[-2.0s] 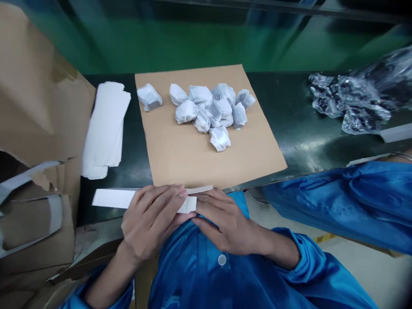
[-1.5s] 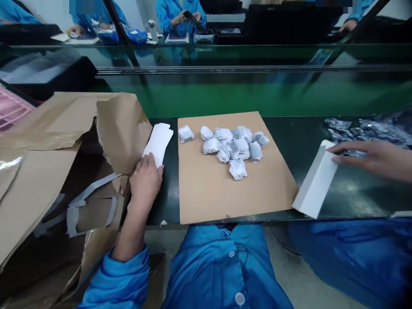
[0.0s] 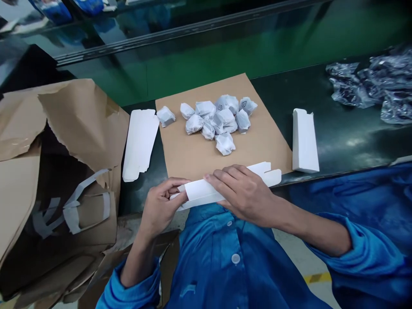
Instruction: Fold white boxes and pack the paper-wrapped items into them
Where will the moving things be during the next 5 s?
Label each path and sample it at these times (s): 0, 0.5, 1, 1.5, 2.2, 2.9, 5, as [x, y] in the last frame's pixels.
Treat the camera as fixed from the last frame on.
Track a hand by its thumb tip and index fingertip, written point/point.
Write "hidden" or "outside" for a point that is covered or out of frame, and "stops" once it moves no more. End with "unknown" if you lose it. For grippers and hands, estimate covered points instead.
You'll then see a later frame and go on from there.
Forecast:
white cardboard box: [222, 186] [179, 180] [193, 203] [193, 206] [188, 178] [185, 176] [297, 130]
paper-wrapped item: [165, 116] [165, 116] [165, 116] [165, 116] [211, 139] [260, 163] hidden
left hand: [188, 190]/[188, 184] [201, 183]/[168, 160] [204, 194]/[193, 181] [208, 194]/[175, 162] [156, 159]/[158, 155] [207, 176]/[217, 163] [140, 154]/[138, 150]
right hand: [218, 196]/[206, 178] [200, 205]/[196, 175] [203, 151]/[201, 164] [194, 182]/[186, 182] [159, 116]/[158, 106] [263, 172]/[262, 163] [299, 109]/[295, 96]

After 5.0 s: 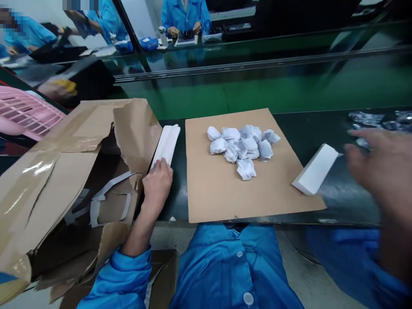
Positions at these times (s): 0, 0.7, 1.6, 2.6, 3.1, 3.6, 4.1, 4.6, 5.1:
white cardboard box: [164, 151] [229, 216] [250, 182] [224, 225] [225, 227] [223, 226] [208, 193] [197, 198] [199, 196]
paper-wrapped item: [246, 169] [246, 169] [246, 169] [246, 169] [246, 169] [246, 169] [246, 168] [267, 192] [264, 198]
left hand: [166, 164]/[164, 160] [205, 208]/[199, 194] [206, 215]/[198, 183] [234, 218]/[214, 188] [233, 220]/[220, 182] [232, 219]/[215, 180] [196, 171]/[187, 164] [220, 206]/[216, 184] [215, 200]/[233, 198]
right hand: [324, 150]/[321, 139] [241, 230]/[234, 214] [252, 203]/[259, 184] [228, 205]/[225, 198] [233, 203]/[227, 200] [230, 209]/[223, 203] [244, 174]/[245, 165] [274, 193]/[258, 188] [271, 205]/[267, 190]

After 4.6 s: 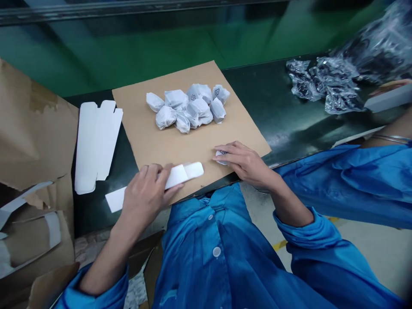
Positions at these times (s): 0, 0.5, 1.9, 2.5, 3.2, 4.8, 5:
white cardboard box: [153, 186] [156, 184] [143, 194] [141, 204] [140, 209] [260, 133] [292, 130]
paper-wrapped item: [223, 157] [222, 164] [190, 181] [193, 194] [189, 203] hidden hidden
left hand: [180, 185]/[172, 165] [173, 181]/[193, 173] [178, 194]/[192, 195] [180, 203]/[191, 213] [184, 209]/[195, 219] [144, 166]/[115, 144] [96, 162]/[97, 157]
right hand: [228, 156]/[214, 156] [228, 168]/[224, 155] [198, 180]/[192, 178] [203, 193]/[194, 193] [194, 199]/[185, 202] [282, 115]/[282, 115] unknown

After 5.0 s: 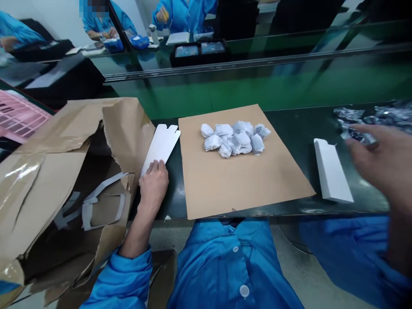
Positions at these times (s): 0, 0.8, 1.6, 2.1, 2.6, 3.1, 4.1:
white cardboard box: [159, 152] [229, 203] [231, 188] [225, 202] [224, 213] [222, 215] [206, 196]
left hand: [160, 165]/[159, 162] [203, 192]/[206, 192] [198, 193]/[197, 178] [227, 198]/[211, 174] [226, 210]/[221, 194] [228, 211]/[209, 175] [181, 169]/[179, 165]

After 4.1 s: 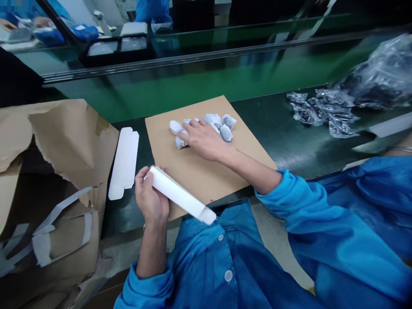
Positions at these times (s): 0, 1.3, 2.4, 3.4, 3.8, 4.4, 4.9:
white cardboard box: [180, 195] [173, 191] [277, 151] stops
white cardboard box: [124, 162] [124, 162] [124, 157] [200, 195] [211, 194] [193, 175] [191, 203]
paper-wrapped item: [182, 140] [204, 185] hidden hidden hidden hidden hidden
left hand: [151, 172]/[149, 168] [192, 195]/[201, 197] [129, 170]/[128, 165] [175, 193]/[178, 187] [186, 202]/[188, 191] [193, 200]/[163, 169] [207, 198]/[190, 180]
right hand: [188, 140]/[178, 138] [206, 191]/[200, 181] unknown

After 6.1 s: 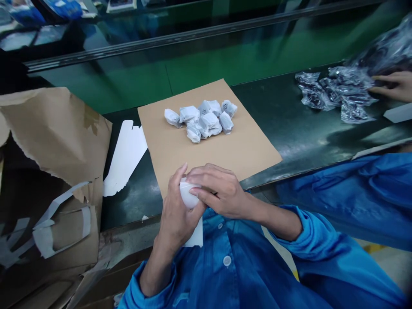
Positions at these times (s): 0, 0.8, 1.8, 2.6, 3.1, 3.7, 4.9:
white cardboard box: [191, 209] [177, 177] [169, 184] [167, 187] [273, 133] [273, 133] hidden
white cardboard box: [126, 158] [126, 158] [126, 158] [126, 158] [122, 148] [193, 166] [178, 190]
paper-wrapped item: [173, 117] hidden [207, 180] hidden hidden hidden hidden
left hand: [201, 192]/[185, 163] [191, 190]/[193, 167] [189, 187]/[198, 190] [195, 185]/[204, 179] [126, 158]/[128, 161] [188, 198]/[182, 177] [193, 181]/[165, 162]

